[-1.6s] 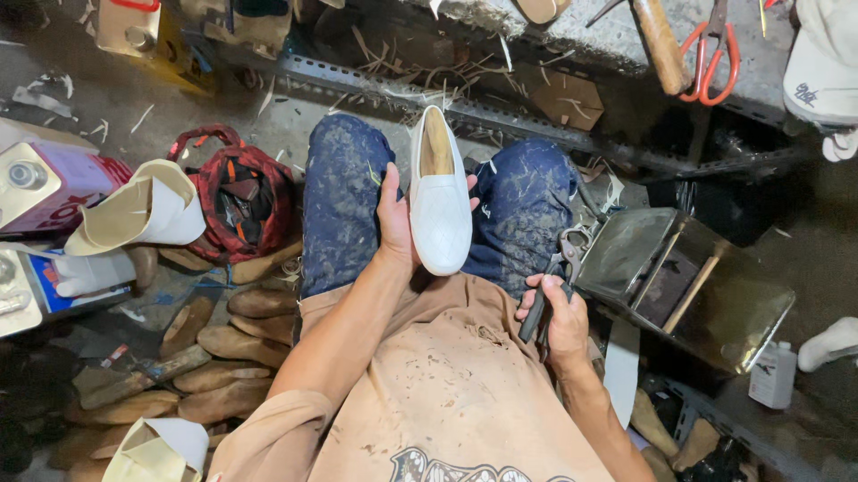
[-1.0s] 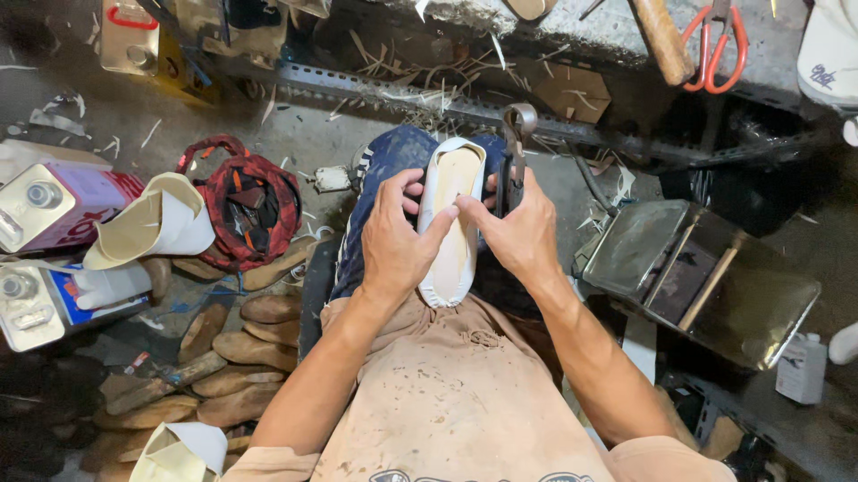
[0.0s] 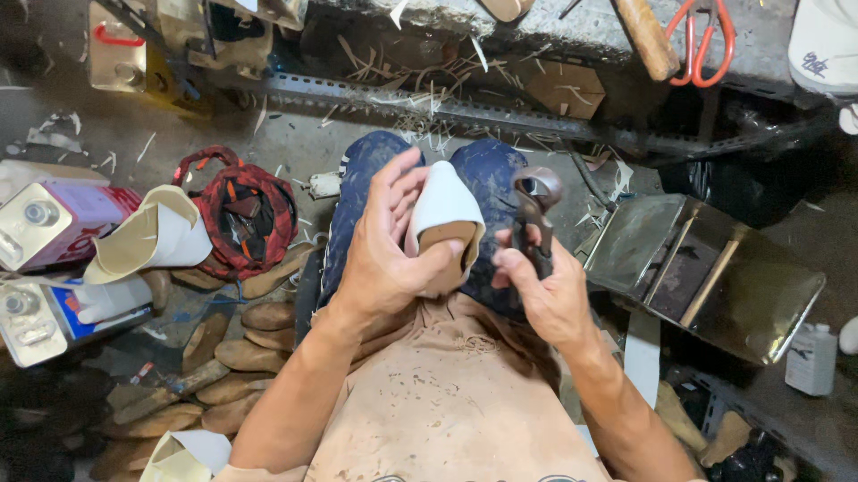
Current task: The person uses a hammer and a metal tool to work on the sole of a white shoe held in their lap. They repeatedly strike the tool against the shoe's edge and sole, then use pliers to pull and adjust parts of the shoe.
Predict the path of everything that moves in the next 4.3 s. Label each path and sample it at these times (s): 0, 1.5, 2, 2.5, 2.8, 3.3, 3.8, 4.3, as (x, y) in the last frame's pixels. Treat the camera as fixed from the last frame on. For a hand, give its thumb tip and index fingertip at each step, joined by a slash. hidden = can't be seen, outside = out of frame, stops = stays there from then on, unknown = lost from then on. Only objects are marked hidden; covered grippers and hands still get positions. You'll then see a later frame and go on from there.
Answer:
white shoe on wooden last: (445, 225) (430, 284) (430, 174) (439, 206) (444, 209) (433, 195) (433, 199) (418, 201)
metal lasting pliers: (534, 214) (508, 348) (519, 289) (480, 252) (489, 259) (468, 237) (465, 246) (477, 256)
left hand: (455, 245)/(414, 161) (432, 310)/(373, 271) (451, 189)/(418, 103) (460, 141)/(462, 142) (457, 146)/(463, 136) (436, 129)/(442, 115) (430, 170)/(425, 142) (428, 194)/(397, 134)
right hand: (499, 255)/(498, 240) (505, 339)/(495, 323) (526, 320)/(524, 299) (477, 291)/(466, 274) (486, 294)/(472, 289) (471, 258)/(465, 242) (473, 267)/(474, 288) (485, 285)/(484, 296)

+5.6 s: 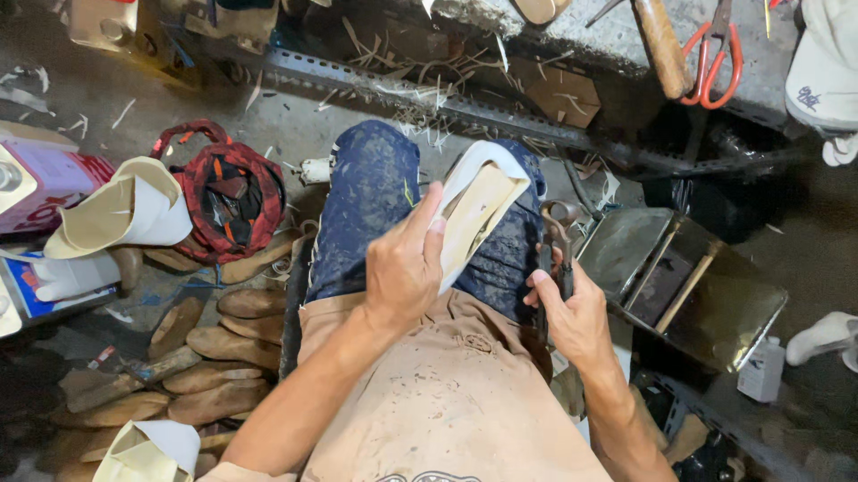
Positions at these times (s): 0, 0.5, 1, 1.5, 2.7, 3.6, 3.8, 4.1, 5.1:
metal lasting pliers: (555, 254) (509, 324) stops
wooden-handled hammer: (658, 37) (658, 37) (658, 37) (658, 37) (658, 37) (658, 37) (658, 37) (658, 37) (656, 3)
left hand: (439, 224)/(443, 186) (417, 262)/(410, 201) (455, 268)/(421, 188) (456, 239)/(431, 189) (460, 238)/(434, 175) (466, 242)/(443, 183) (466, 243)/(443, 184) (465, 243)/(443, 185) (461, 224)/(439, 185)
right hand: (538, 275)/(540, 248) (567, 288)/(568, 261) (510, 213)/(535, 155) (637, 40)/(658, 11) (611, 106)/(614, 93) (476, 234)/(482, 231) (477, 235)/(481, 232) (477, 236)/(482, 233) (680, 18)/(696, 10)

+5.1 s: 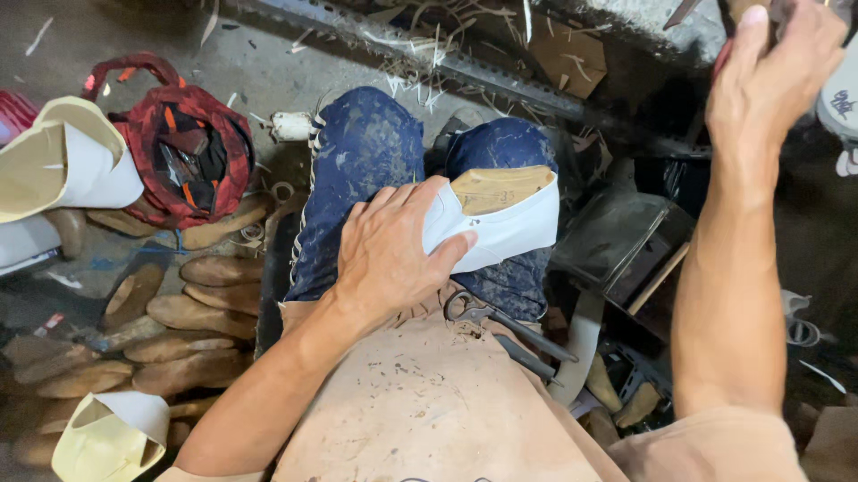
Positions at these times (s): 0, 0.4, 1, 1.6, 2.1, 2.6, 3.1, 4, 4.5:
white shoe on wooden last: (483, 221) (487, 220) (488, 224) (483, 224) (464, 169) (483, 179) (487, 176) (492, 152) (494, 154)
metal lasting pliers: (501, 325) (501, 325) (501, 325) (501, 325) (501, 325) (547, 309) (494, 236) (502, 208) (495, 211)
wooden-handled hammer: (745, 13) (762, 91) (594, 255) (674, 146) (732, 71) stops
left hand: (469, 240)/(445, 188) (471, 234)/(449, 189) (472, 240)/(451, 196) (463, 260)/(451, 174) (435, 205)/(443, 156) (444, 203)/(460, 153) (458, 200)/(469, 167) (458, 169)/(478, 135) (456, 172)/(478, 138)
right hand: (747, 19)/(765, 10) (716, 130)/(727, 105) (560, 269)/(556, 242) (639, 159)/(643, 145) (640, 180)/(652, 154) (559, 335)/(500, 306) (494, 275)/(482, 236) (502, 245)/(496, 222) (492, 236)/(484, 234)

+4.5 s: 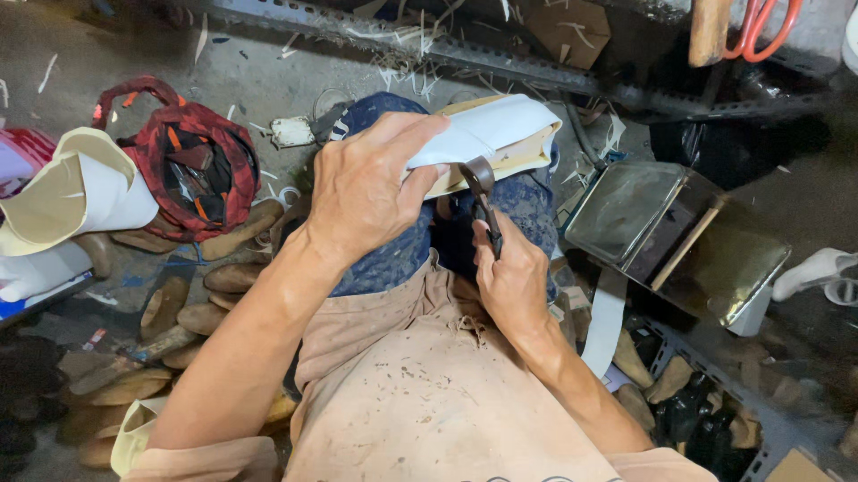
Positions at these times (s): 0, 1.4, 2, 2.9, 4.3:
white shoe on wooden last: (469, 145) (466, 152) (504, 159) (492, 159) (489, 162)
metal lasting pliers: (484, 201) (528, 212) (554, 201) (534, 207) (543, 210)
left hand: (433, 168)/(451, 130) (452, 173)/(467, 117) (478, 200)/(512, 137) (512, 178)/(499, 108) (536, 170)/(525, 103)
right hand: (483, 227)/(476, 225) (501, 234)/(517, 186) (554, 227)/(568, 185) (540, 231)/(550, 224) (542, 231)/(543, 226)

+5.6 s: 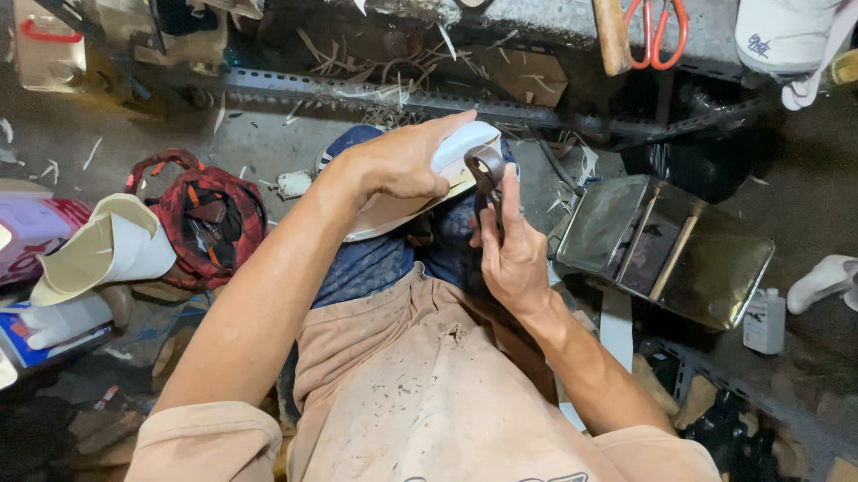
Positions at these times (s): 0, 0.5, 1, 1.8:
white shoe on wooden last: (436, 171) (429, 178) (419, 194) (435, 201)
metal lasting pliers: (487, 187) (505, 251) (445, 249) (450, 236)
left hand: (445, 186)/(475, 115) (401, 212)/(403, 163) (390, 238)/(387, 197) (399, 237)/(396, 201)
right hand: (483, 219)/(490, 169) (489, 268)/(491, 257) (462, 272)/(456, 247) (472, 265)/(502, 261)

